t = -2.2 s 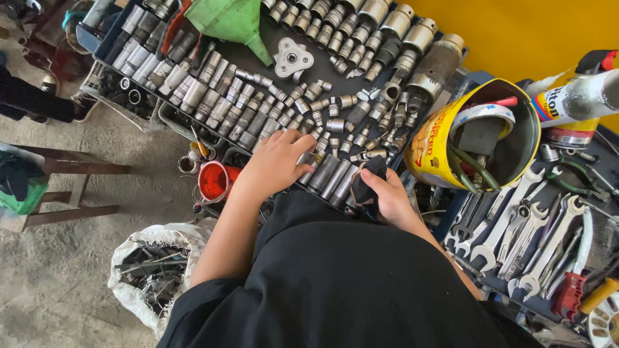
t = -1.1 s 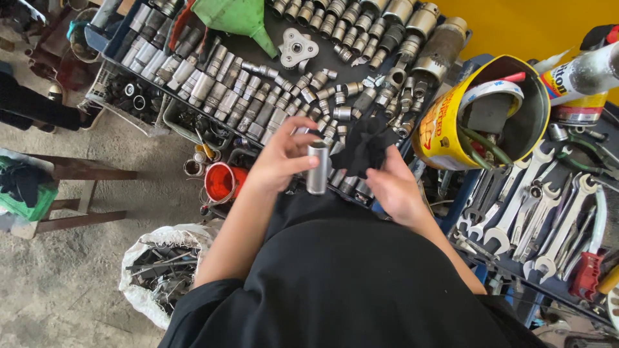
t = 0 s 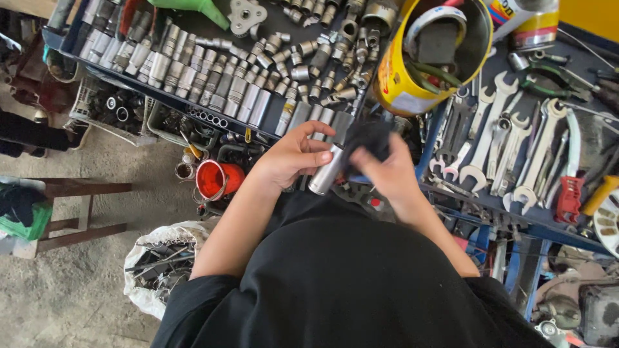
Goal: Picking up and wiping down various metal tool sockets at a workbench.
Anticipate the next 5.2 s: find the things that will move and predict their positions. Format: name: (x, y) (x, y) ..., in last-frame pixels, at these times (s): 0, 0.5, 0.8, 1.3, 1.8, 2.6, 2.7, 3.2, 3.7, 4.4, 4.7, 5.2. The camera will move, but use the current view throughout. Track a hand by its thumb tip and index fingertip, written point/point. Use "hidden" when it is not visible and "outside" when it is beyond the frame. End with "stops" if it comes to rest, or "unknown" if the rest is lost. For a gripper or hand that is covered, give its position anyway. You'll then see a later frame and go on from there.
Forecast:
black wiping cloth: (368, 143) (362, 191) (363, 208) (390, 200) (395, 182) (385, 143) (386, 138) (372, 130) (369, 130) (389, 127) (400, 120) (389, 126)
long chrome deep socket: (326, 170) (333, 208) (328, 216) (354, 192) (360, 175) (351, 136) (352, 133) (337, 124) (340, 122) (357, 114) (368, 112) (373, 114)
left hand: (328, 156)/(333, 133) (341, 189)/(347, 165) (341, 202)/(352, 173) (325, 179)/(336, 198) (341, 186)/(341, 169) (330, 142)/(332, 131) (332, 147)/(329, 123) (310, 120)/(324, 120) (327, 133)/(328, 108) (340, 112)/(343, 104) (357, 126)/(355, 99) (367, 132)/(363, 85)
right hand: (356, 153)/(361, 139) (350, 227)/(350, 195) (343, 235)/(351, 215) (355, 209)/(375, 185) (367, 181)/(384, 163) (362, 141)/(376, 127) (368, 132)/(372, 123) (357, 124)/(360, 115) (367, 118)/(357, 119) (368, 126)/(376, 119) (384, 117)/(385, 108) (411, 105)/(382, 106)

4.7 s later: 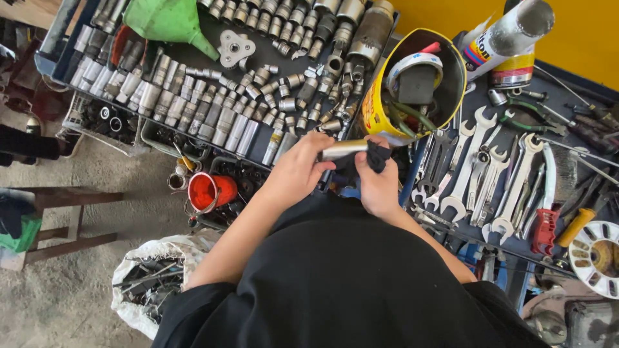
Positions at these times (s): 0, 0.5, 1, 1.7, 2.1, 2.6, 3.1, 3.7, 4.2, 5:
black wiping cloth: (377, 157) (365, 164) (361, 170) (330, 180) (324, 177) (320, 172) (329, 181) (335, 172) (328, 181) (329, 177)
long chrome deep socket: (344, 150) (347, 154) (294, 147) (315, 197) hidden hidden hidden hidden hidden hidden
left hand: (332, 165)/(329, 140) (338, 178)/(337, 127) (265, 138)/(303, 123) (319, 181)/(335, 188) (332, 199)/(317, 138) (332, 197)/(312, 133) (329, 206)/(326, 135) (320, 172)/(322, 154) (321, 184)/(315, 181) (318, 185)/(316, 177)
right hand: (361, 153)/(363, 143) (386, 145)/(359, 142) (377, 169)/(370, 167) (346, 192)/(332, 171) (340, 203)/(323, 173) (333, 184)/(331, 160) (334, 199)/(339, 176) (335, 194)/(342, 174) (337, 191)/(337, 170) (341, 186)/(338, 169)

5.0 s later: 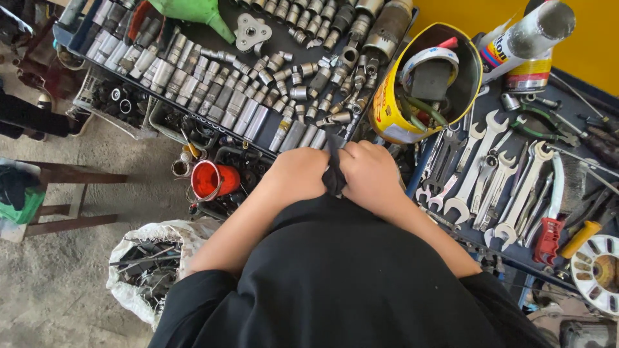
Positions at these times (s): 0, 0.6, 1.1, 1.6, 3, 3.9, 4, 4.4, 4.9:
black wiping cloth: (334, 170) (345, 169) (337, 165) (343, 169) (369, 156) (367, 168) (368, 169) (356, 182) (323, 196)
long chrome deep socket: hidden hidden hidden hidden (336, 160) (338, 159) (338, 162) (319, 173) (309, 164)
left hand: (322, 177)/(321, 170) (331, 166)/(340, 155) (323, 173)/(320, 161) (331, 170)/(333, 161) (330, 177)/(333, 157) (322, 166)/(332, 148) (321, 169)/(333, 148) (323, 195)/(310, 150) (320, 190)/(316, 158)
right hand: (345, 180)/(343, 162) (346, 192)/(350, 178) (337, 176)/(349, 161) (337, 191)/(345, 179) (360, 167)/(367, 145) (366, 166)/(362, 160) (368, 168)/(363, 161) (355, 180)/(350, 172) (327, 189)/(316, 187)

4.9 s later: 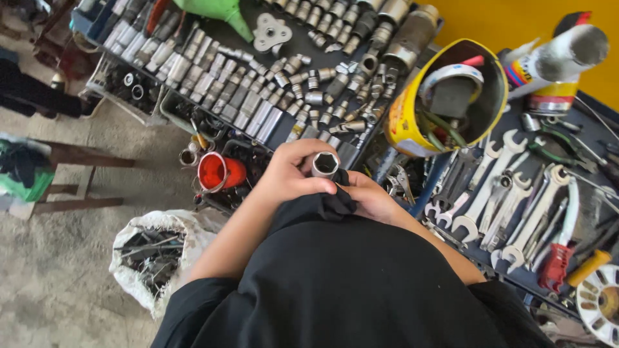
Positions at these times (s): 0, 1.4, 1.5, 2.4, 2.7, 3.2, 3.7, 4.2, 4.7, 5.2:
black wiping cloth: (334, 196) (315, 169) (315, 168) (320, 167) (319, 167) (322, 169) (326, 166) (326, 165) (332, 150) (358, 163)
long chrome deep socket: (325, 164) hidden hidden hidden hidden (276, 120) (278, 125) stops
left hand: (333, 192)/(332, 158) (297, 134)/(276, 125) (298, 133)/(276, 126) (293, 126)/(279, 116) (281, 126)/(277, 101) (278, 114)/(280, 103) (274, 122)/(279, 114) (263, 110)/(258, 103) (307, 149)/(322, 127) (347, 161)/(352, 144)
right hand: (338, 189)/(327, 186) (319, 163)/(312, 164) (319, 163)/(312, 163) (325, 159)/(317, 159) (326, 159)/(316, 158) (329, 161)/(320, 160) (332, 158)/(324, 157) (334, 157)/(324, 155) (341, 147)/(339, 134) (354, 168)/(358, 149)

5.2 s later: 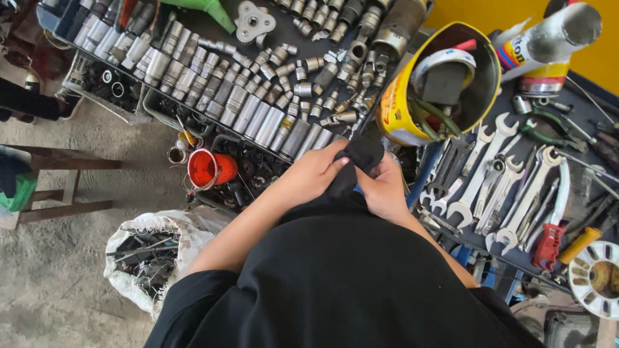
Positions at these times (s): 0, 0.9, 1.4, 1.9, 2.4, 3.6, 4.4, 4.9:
black wiping cloth: (356, 162) (365, 172) (353, 164) (349, 151) (345, 139) (323, 142) (336, 136) (335, 132)
left hand: (345, 161)/(349, 144) (353, 174)/(350, 169) (290, 143)/(281, 140) (306, 106)/(304, 92) (306, 100)/(301, 90) (223, 96)/(218, 87) (267, 78)/(262, 65) (283, 63)/(288, 42)
right hand: (352, 167)/(355, 148) (366, 173)/(368, 159) (355, 165)/(354, 151) (351, 149)/(350, 134) (348, 139)/(350, 125) (322, 145)/(320, 130) (336, 139)/(335, 122) (338, 136)/(338, 119)

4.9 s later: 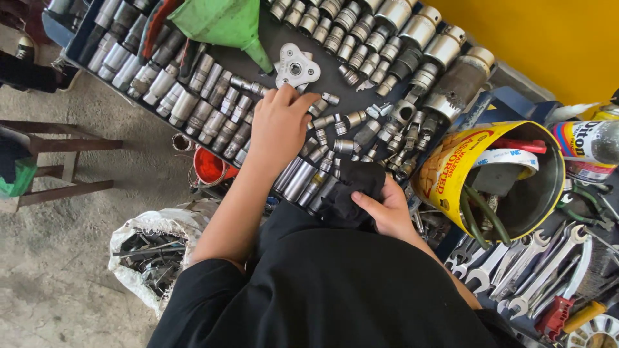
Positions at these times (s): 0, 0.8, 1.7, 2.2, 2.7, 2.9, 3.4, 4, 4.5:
black wiping cloth: (354, 191) (358, 192) (393, 225) (418, 241) (421, 248) (420, 244) (426, 252) (428, 260) (438, 281)
short chrome socket: (318, 106) hidden (396, 217) (411, 243) (415, 245) (403, 248) (394, 233) (408, 254) (423, 276)
left hand: (308, 119)/(317, 98) (312, 110)/(313, 94) (375, 241)/(385, 195) (373, 230)/(378, 216) (379, 242)/(392, 225) (376, 242)/(387, 221) (382, 234)/(394, 219) (399, 274)/(405, 250) (415, 301)/(427, 298)
right hand: (356, 197)/(359, 177) (360, 196)/(363, 176) (405, 232)/(393, 196) (403, 258)/(422, 219) (409, 262)/(428, 233) (398, 264)/(416, 231) (397, 257)/(415, 254) (400, 266)/(412, 255) (409, 272)/(417, 260)

